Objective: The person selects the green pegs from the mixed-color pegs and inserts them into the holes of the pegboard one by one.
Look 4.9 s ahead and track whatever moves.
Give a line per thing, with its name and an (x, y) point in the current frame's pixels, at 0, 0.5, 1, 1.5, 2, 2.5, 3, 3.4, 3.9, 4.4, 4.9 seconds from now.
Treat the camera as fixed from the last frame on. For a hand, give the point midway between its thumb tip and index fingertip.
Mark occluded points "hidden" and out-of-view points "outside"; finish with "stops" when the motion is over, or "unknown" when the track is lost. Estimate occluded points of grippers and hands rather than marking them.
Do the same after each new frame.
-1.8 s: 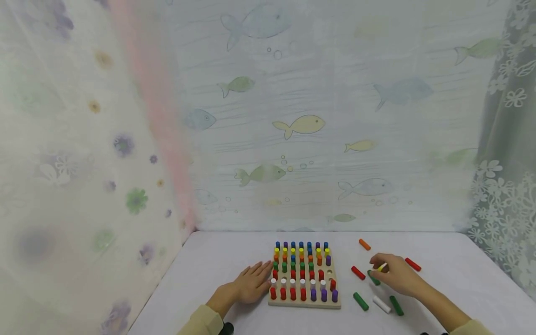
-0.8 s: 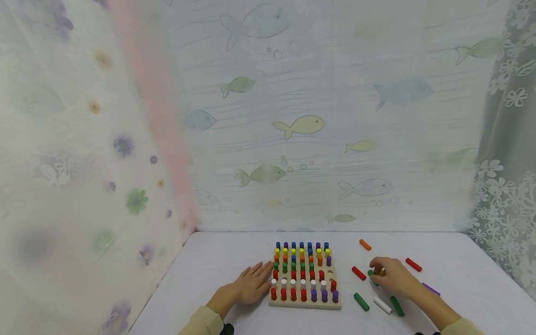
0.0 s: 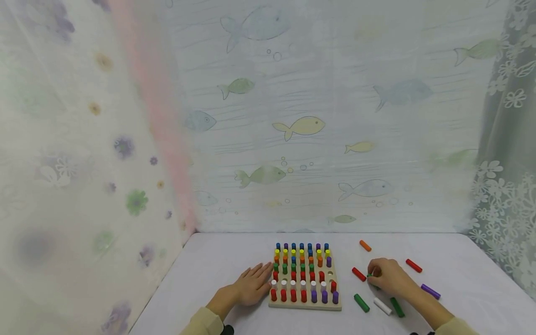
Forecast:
green wooden peg: (374, 280) (372, 283) (367, 278) (359, 276) (349, 272) (337, 266) (329, 265) (325, 266) stops
right hand: (364, 277) (364, 275) (362, 271) (356, 269) (346, 265) (335, 260) (327, 259) (323, 262) (320, 264) stops

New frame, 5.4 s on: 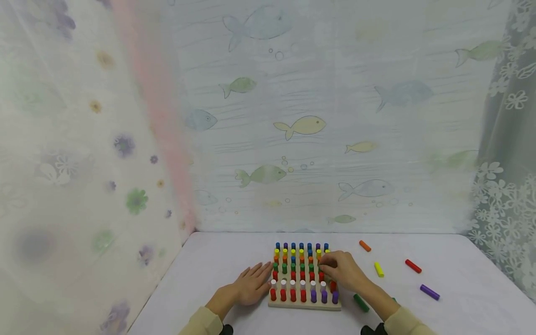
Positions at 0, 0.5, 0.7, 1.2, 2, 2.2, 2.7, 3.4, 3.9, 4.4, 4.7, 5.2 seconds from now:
green wooden peg: (394, 300) (394, 300) (394, 300) (394, 300) (394, 300) (394, 300) (394, 300) (394, 302) (385, 289) (369, 280) (361, 276) (351, 271)
right hand: (316, 266) (324, 265) (332, 263) (357, 264) (388, 284) (388, 289) (387, 297) (384, 294) (378, 282) (366, 275) (358, 271) (347, 268)

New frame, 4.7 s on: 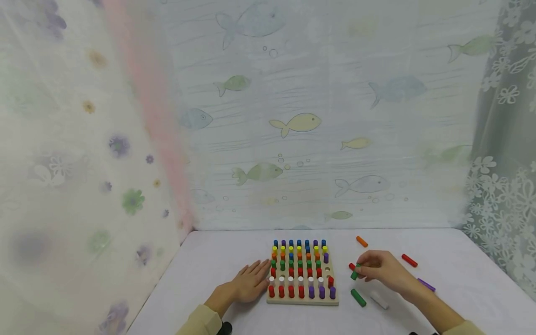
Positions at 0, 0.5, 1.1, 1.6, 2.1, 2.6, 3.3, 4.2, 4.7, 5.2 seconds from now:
green wooden peg: (356, 272) (346, 267) (338, 267) (332, 264) (329, 265) stops
right hand: (354, 267) (343, 263) (336, 263) (329, 261) (326, 260) (325, 261) (322, 264) (342, 275) (350, 287) (347, 292)

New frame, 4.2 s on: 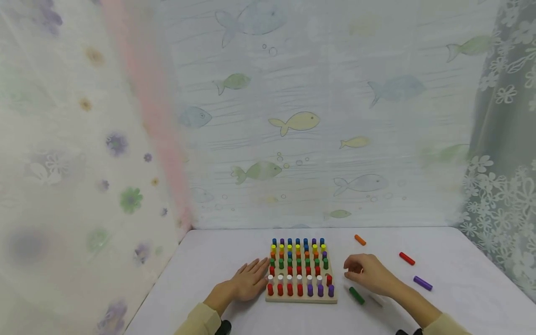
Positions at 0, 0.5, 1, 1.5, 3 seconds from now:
green wooden peg: (357, 295) (357, 295) (357, 295) (350, 292) (329, 269)
right hand: (341, 273) (349, 286) (346, 290) (340, 287) (326, 263)

